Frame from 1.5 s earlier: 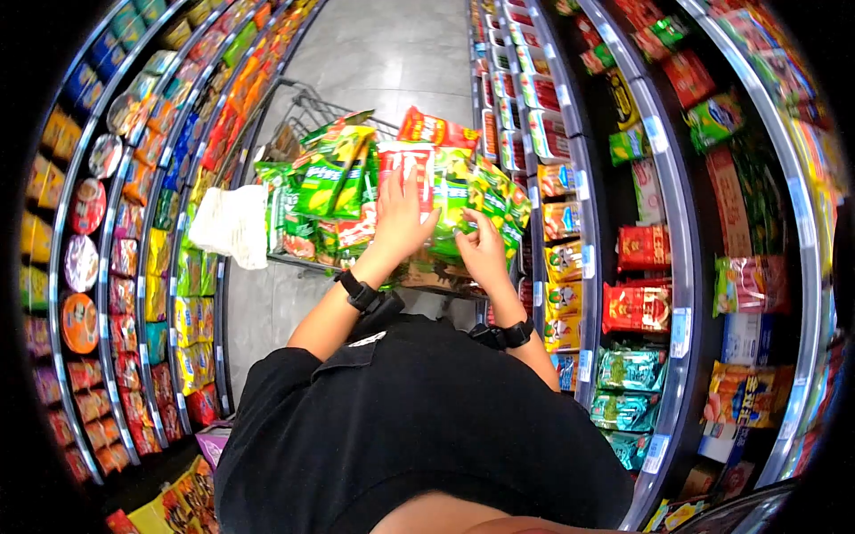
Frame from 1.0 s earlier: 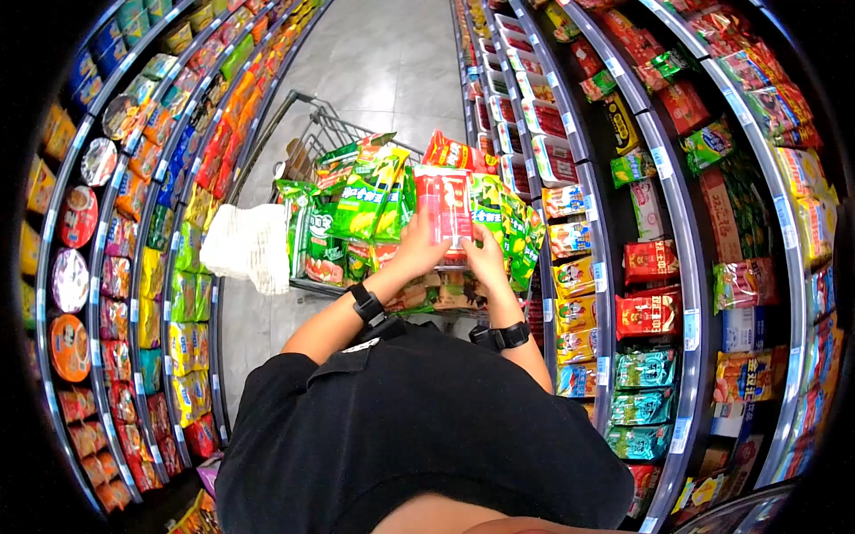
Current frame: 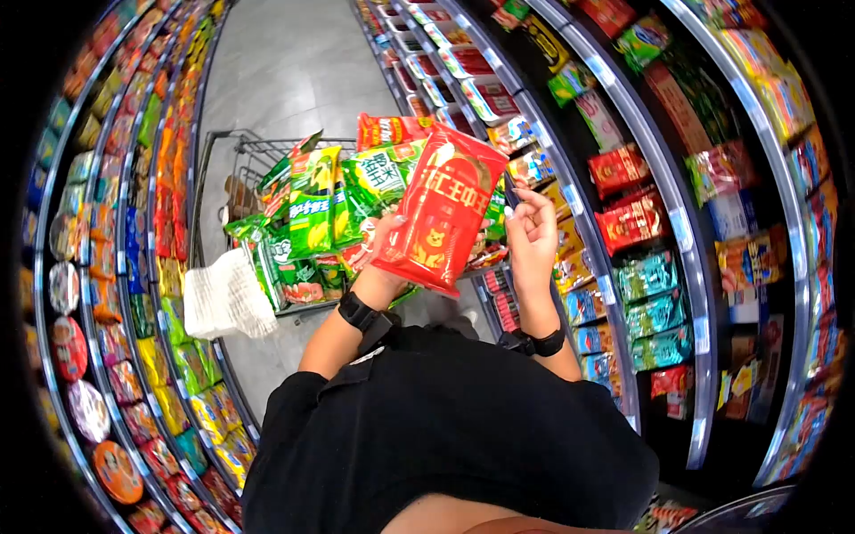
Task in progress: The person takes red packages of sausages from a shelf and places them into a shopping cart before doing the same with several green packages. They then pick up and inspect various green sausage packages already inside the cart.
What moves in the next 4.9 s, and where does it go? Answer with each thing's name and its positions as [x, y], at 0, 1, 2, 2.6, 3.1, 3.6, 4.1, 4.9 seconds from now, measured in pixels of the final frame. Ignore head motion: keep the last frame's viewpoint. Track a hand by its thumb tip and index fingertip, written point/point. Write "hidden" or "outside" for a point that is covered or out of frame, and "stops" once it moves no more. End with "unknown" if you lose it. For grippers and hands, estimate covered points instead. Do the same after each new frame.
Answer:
red sausage package: [442, 208] [535, 265] [603, 174] [603, 174] [611, 172] stops
left hand: [403, 213]/[459, 194] [529, 263]/[531, 266] [597, 219]/[605, 186] [586, 222]/[594, 193] [504, 199]/[499, 179] [428, 233]/[413, 199] [422, 229]/[409, 193] [424, 236]/[414, 201]
right hand: [507, 215]/[520, 192] [548, 269]/[553, 257] [624, 170]/[626, 172] [620, 186]/[625, 185] [515, 189]/[514, 177] [448, 205]/[461, 187] [442, 209]/[458, 199] [440, 213]/[446, 205]

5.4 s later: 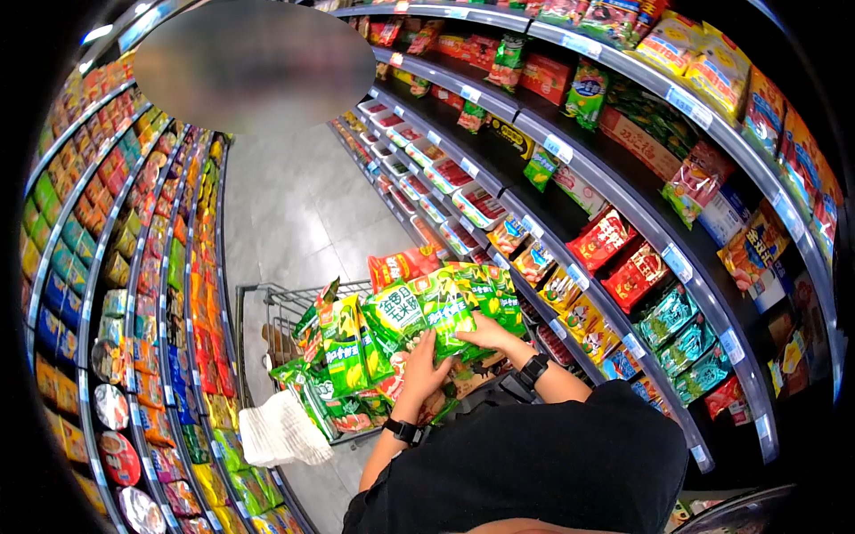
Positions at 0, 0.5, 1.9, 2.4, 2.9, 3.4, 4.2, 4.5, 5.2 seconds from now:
green corn sausage package: [448, 312] [436, 316] [437, 315] [410, 313] [405, 317] [407, 322] [418, 308] [417, 307] [433, 308]
left hand: [450, 359]/[432, 330] [427, 342]/[417, 322] [420, 338]/[418, 327] [400, 338]/[410, 335] [397, 341]/[406, 334] [409, 351]/[404, 335] [422, 356]/[423, 331] [417, 358]/[422, 328] [436, 329]/[428, 322]
right hand: [455, 334]/[459, 321] [446, 350]/[463, 329] [439, 355]/[452, 335] [434, 368]/[424, 324] [436, 369]/[419, 326] [441, 358]/[434, 323] [455, 355]/[447, 345] [452, 362]/[442, 348] [456, 348]/[451, 341]

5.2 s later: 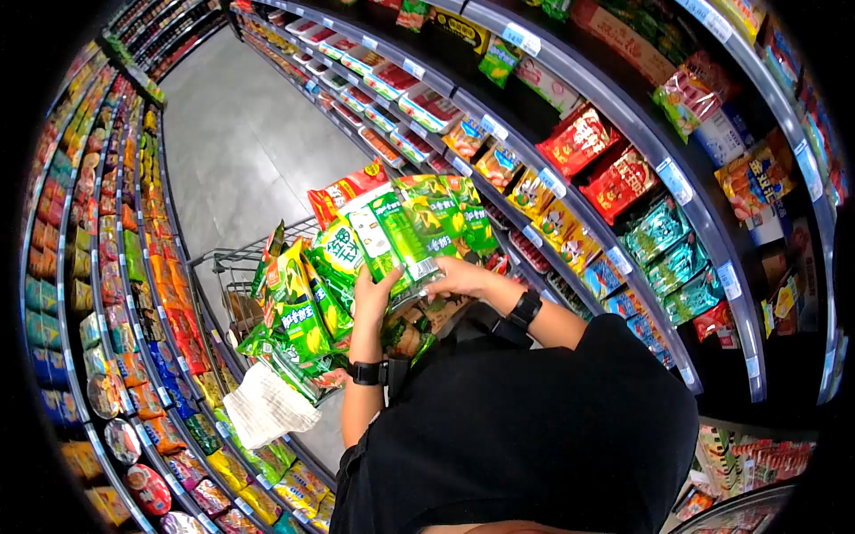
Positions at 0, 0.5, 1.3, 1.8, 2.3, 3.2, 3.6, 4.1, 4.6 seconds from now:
green corn sausage package: [390, 240] [394, 241] [380, 222] [375, 218] [358, 208] [337, 202] stops
left hand: [396, 269]/[386, 260] [397, 269]/[388, 270] [384, 247]/[379, 246] [378, 238]/[365, 250] [366, 226]/[360, 230] [349, 226]/[334, 215] stops
right hand: [422, 289]/[416, 279] [432, 282]/[424, 280] [414, 239]/[411, 258] [403, 228]/[403, 244] [387, 216]/[391, 233] [370, 209]/[370, 224] [369, 208]/[369, 222] [373, 214]/[371, 221] [377, 218]/[369, 222]

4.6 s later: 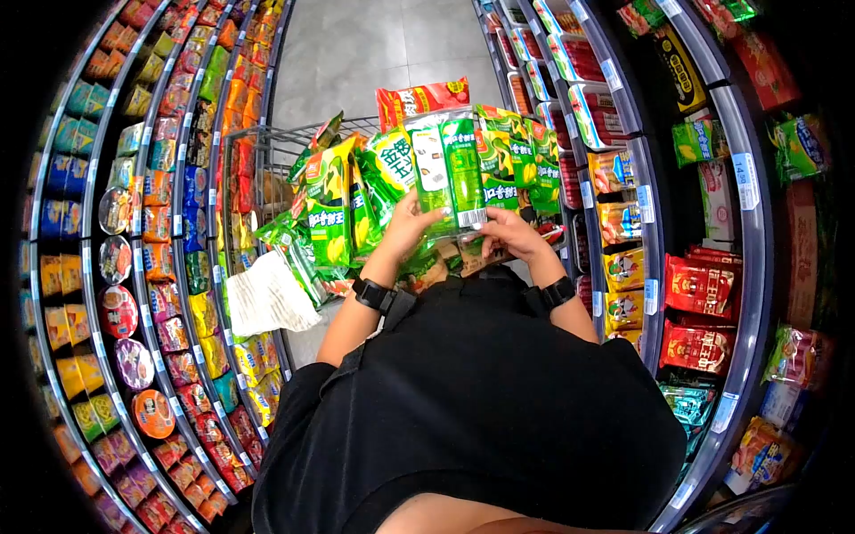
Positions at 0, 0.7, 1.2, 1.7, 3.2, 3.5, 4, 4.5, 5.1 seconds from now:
green corn sausage package: [449, 176] [444, 171] [452, 175] [441, 209] stops
left hand: [444, 212]/[441, 187] [442, 208]/[438, 182] [448, 217]/[444, 187] [448, 224]/[445, 188] [442, 230]/[447, 190] [447, 224]/[447, 190] [445, 226]/[444, 190] [445, 220]/[445, 210] [441, 229]/[441, 194]
right hand: [479, 225]/[468, 217] [481, 228]/[468, 214] [478, 221]/[468, 214] [478, 228]/[475, 201] stops

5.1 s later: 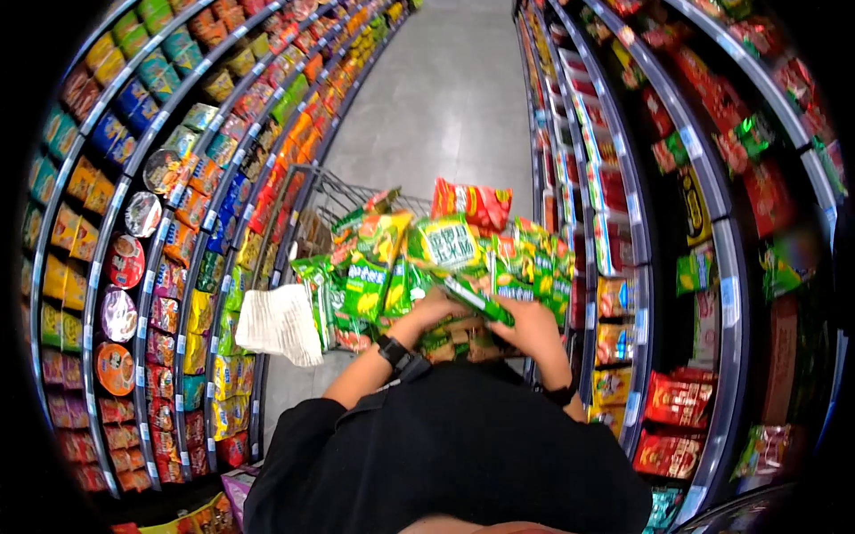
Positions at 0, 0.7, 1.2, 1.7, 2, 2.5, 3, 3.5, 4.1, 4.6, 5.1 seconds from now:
green corn sausage package: [474, 299] [489, 299] [495, 293] [470, 271] [483, 258] [499, 264] stops
green corn sausage package: [509, 272] [509, 272] [509, 272] [509, 272] [509, 272] [515, 287] [525, 277] [571, 263] [546, 282] [542, 283] [527, 277]
left hand: [465, 314]/[472, 285] [470, 312]/[477, 282] [464, 307]/[470, 278] [448, 278]/[432, 242] [473, 293]/[469, 268] [515, 309]/[511, 264] [524, 300]/[513, 249] [557, 325]/[586, 282] [552, 326]/[579, 302] [546, 327]/[572, 300] [519, 311]/[536, 274]
right hand: [494, 326]/[498, 299] [493, 330]/[496, 301] [497, 322]/[502, 296] [450, 305]/[447, 310] [478, 301]/[480, 301] [525, 302]/[533, 302] [529, 288]/[538, 295] [590, 277]/[563, 270] [573, 284]/[545, 291] [568, 286]/[541, 297] [544, 286]/[520, 287]

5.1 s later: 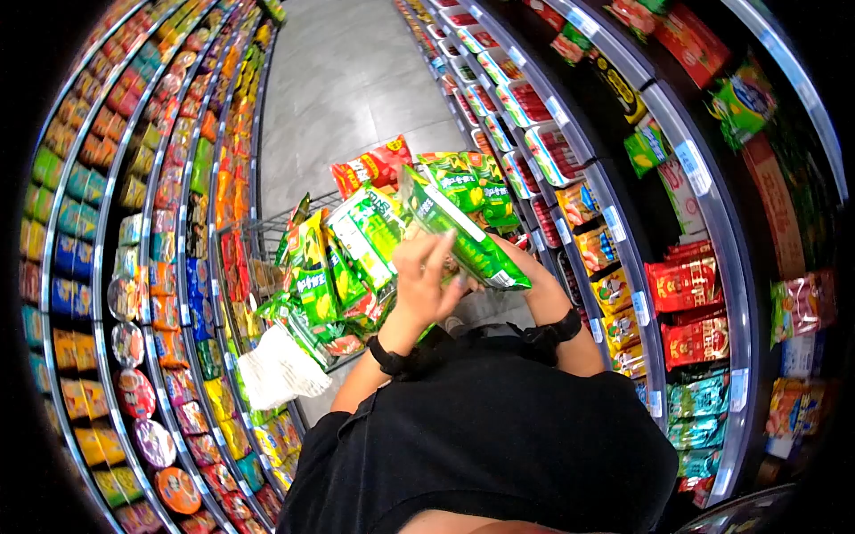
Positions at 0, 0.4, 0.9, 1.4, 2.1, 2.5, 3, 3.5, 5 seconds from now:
green corn sausage package: [370, 234] [357, 225] [360, 225] [363, 222] [356, 226] [349, 225] [354, 224] [358, 227] [363, 223]
green corn sausage package: [462, 232] [475, 222] [456, 224] [455, 225] [429, 222] [395, 220] [392, 237] [394, 237] [419, 188]
left hand: [458, 276]/[452, 235] [404, 258]/[365, 229] [399, 262]/[364, 225] [398, 257]/[360, 227] [377, 261]/[342, 237] [371, 262]/[342, 240] [375, 257]/[344, 240] [377, 261]/[348, 243] [379, 258]/[354, 241]
right hand: [479, 236]/[456, 248] [493, 226]/[464, 237] [480, 230]/[450, 242] [477, 229]/[450, 234] [449, 227]/[429, 232] [415, 225]/[402, 237] [407, 236]/[397, 246] [408, 237]/[398, 246] [433, 216]/[412, 237]

